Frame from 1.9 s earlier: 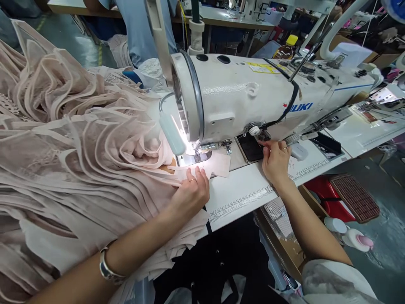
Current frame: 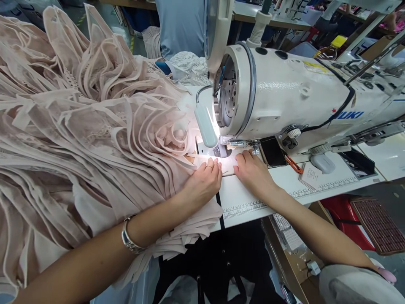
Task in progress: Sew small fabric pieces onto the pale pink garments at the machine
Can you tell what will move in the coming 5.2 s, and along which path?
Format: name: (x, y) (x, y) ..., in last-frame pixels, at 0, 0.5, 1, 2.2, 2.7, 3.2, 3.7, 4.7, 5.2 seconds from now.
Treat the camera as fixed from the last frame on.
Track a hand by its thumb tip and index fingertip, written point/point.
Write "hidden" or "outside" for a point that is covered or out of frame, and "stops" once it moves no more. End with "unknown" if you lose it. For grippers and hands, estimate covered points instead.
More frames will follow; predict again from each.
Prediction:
pale pink garment: (200, 161) (201, 162) (202, 161) (196, 161) (193, 160) (192, 159) (192, 159) (211, 171) (215, 170)
small pale pink fabric label: (230, 163) (229, 164) (226, 163) (228, 164) (227, 162) (227, 161) (227, 161) (223, 158) (222, 157)
left hand: (212, 172)/(220, 163) (212, 173)/(220, 164) (210, 171)/(223, 164) (219, 171)/(225, 162) (220, 170)/(224, 160) (217, 167)/(223, 158) (217, 166)/(223, 157) (214, 162)/(217, 166) (214, 164)/(215, 167)
right hand: (236, 163)/(235, 162) (241, 163)/(236, 161) (226, 157)/(228, 162) (233, 158)/(218, 154) (232, 158)/(217, 154) (231, 157)/(217, 154) (229, 156)/(219, 155) (235, 158)/(222, 160) (232, 163)/(221, 167)

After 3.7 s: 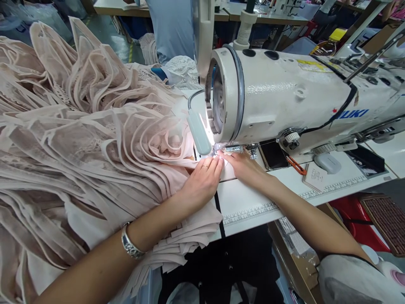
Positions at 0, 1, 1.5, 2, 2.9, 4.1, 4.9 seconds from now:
pale pink garment: (190, 165) (209, 177) (213, 176) stops
left hand: (215, 171)/(221, 161) (212, 167)/(216, 171) (212, 170)/(213, 173) (207, 168)/(213, 168) (206, 163)/(208, 163) (207, 155)/(210, 153) (207, 156)/(207, 152)
right hand: (228, 160)/(217, 159) (234, 162)/(221, 164) (231, 167)/(219, 172) (233, 168)/(218, 171) (234, 166)/(215, 159) (235, 165)/(217, 158) (231, 164)/(217, 157)

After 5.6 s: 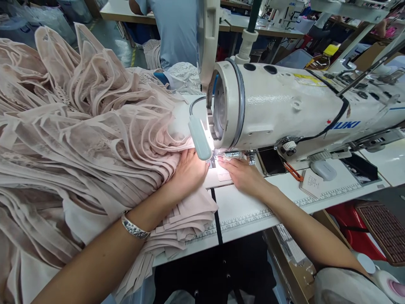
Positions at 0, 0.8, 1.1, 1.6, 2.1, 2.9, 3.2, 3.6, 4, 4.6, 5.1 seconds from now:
pale pink garment: (211, 179) (212, 179) (212, 178) (211, 179) (212, 178) (183, 151) hidden hidden hidden hidden hidden
pale pink garment: hidden hidden hidden hidden hidden (206, 172) (203, 171) (198, 167) (196, 168) (195, 164) (199, 168)
small pale pink fabric label: hidden hidden hidden hidden hidden hidden (313, 186) (301, 187) (230, 172) (219, 173) (221, 172)
left hand: (206, 160)/(205, 156) (205, 161)/(205, 152) (206, 160)/(205, 151) (206, 161)/(205, 151) (202, 160)/(202, 155) (203, 196)/(215, 183) (203, 190)/(206, 194) (205, 182)/(218, 179) (206, 180)/(214, 171) (202, 174)/(212, 165) (212, 183)/(221, 173)
right hand: (232, 169)/(217, 162) (232, 168)/(217, 159) (232, 168)/(217, 159) (231, 168)/(216, 159) (230, 164)/(220, 159) (241, 187)/(240, 185) (306, 187)/(306, 185) (314, 174)/(309, 165) (233, 175)/(236, 181) (223, 166)/(225, 172) (223, 164)/(225, 172)

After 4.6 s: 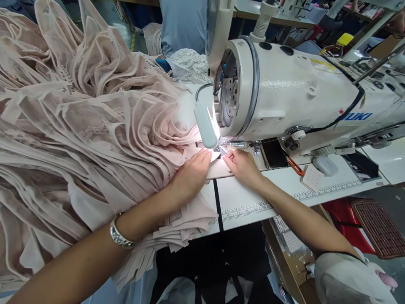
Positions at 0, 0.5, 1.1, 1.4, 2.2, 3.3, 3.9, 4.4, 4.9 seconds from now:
pale pink garment: (197, 155) (202, 159) (194, 163) (193, 162) (191, 161) (215, 171) stops
left hand: (204, 165)/(215, 156) (214, 174)/(223, 164) (220, 170)/(223, 166) (219, 169)/(224, 163) (217, 167)/(223, 161) (204, 157)/(207, 162) (211, 162)/(212, 168) (212, 164)/(215, 166) (209, 163)/(215, 165)
right hand: (225, 157)/(227, 163) (225, 156)/(228, 163) (230, 161)/(218, 159) (232, 160)/(217, 156) (228, 158)/(217, 153) (233, 163)/(219, 161) (236, 160)/(222, 160) (231, 164)/(220, 169) (232, 164)/(218, 166)

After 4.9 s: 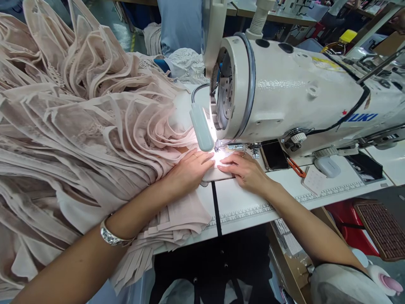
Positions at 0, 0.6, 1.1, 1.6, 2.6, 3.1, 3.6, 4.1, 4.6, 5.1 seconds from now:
pale pink garment: (213, 174) (214, 173) (212, 173) (218, 172) (212, 172) (213, 172) (213, 173) (213, 173) (210, 170) (181, 141)
left hand: (207, 165)/(213, 167) (209, 162)/(212, 163) (209, 160)/(207, 162) (206, 162)/(206, 166) (210, 156)/(208, 153) (209, 156)/(208, 153) (209, 156)/(206, 155) (209, 155)/(206, 154) (191, 159)/(196, 166) (206, 193)/(219, 185)
right hand: (232, 166)/(217, 169) (234, 165)/(216, 163) (234, 164)/(215, 157) (230, 159)/(220, 150) (234, 162)/(219, 155) (226, 162)/(218, 152) (224, 161)/(218, 153) (225, 161)/(218, 155) (213, 186)/(210, 181) (228, 173)/(231, 176)

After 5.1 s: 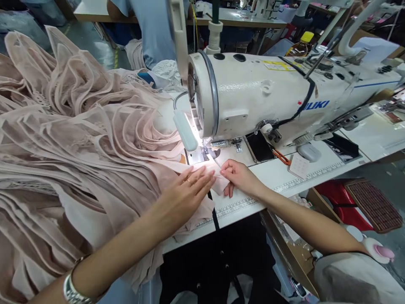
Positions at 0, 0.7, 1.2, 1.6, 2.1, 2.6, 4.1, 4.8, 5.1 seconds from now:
pale pink garment: (204, 171) (193, 164) (190, 162) (188, 163) (192, 162) (191, 161) (181, 164) stops
small pale pink fabric label: hidden (304, 158) (218, 162) (214, 166) (214, 165) stops
left hand: (198, 191)/(210, 182) (199, 170)/(209, 168) (200, 174)/(208, 164) (199, 172)/(206, 161) (203, 175)/(214, 167) (203, 174)/(210, 164) (207, 169)/(212, 160) stops
right hand: (218, 169)/(222, 173) (311, 155)/(306, 157) (223, 158)/(220, 154) (222, 162)/(219, 162) (215, 157)/(217, 162) (214, 158)/(214, 163) (218, 158)/(207, 155) stops

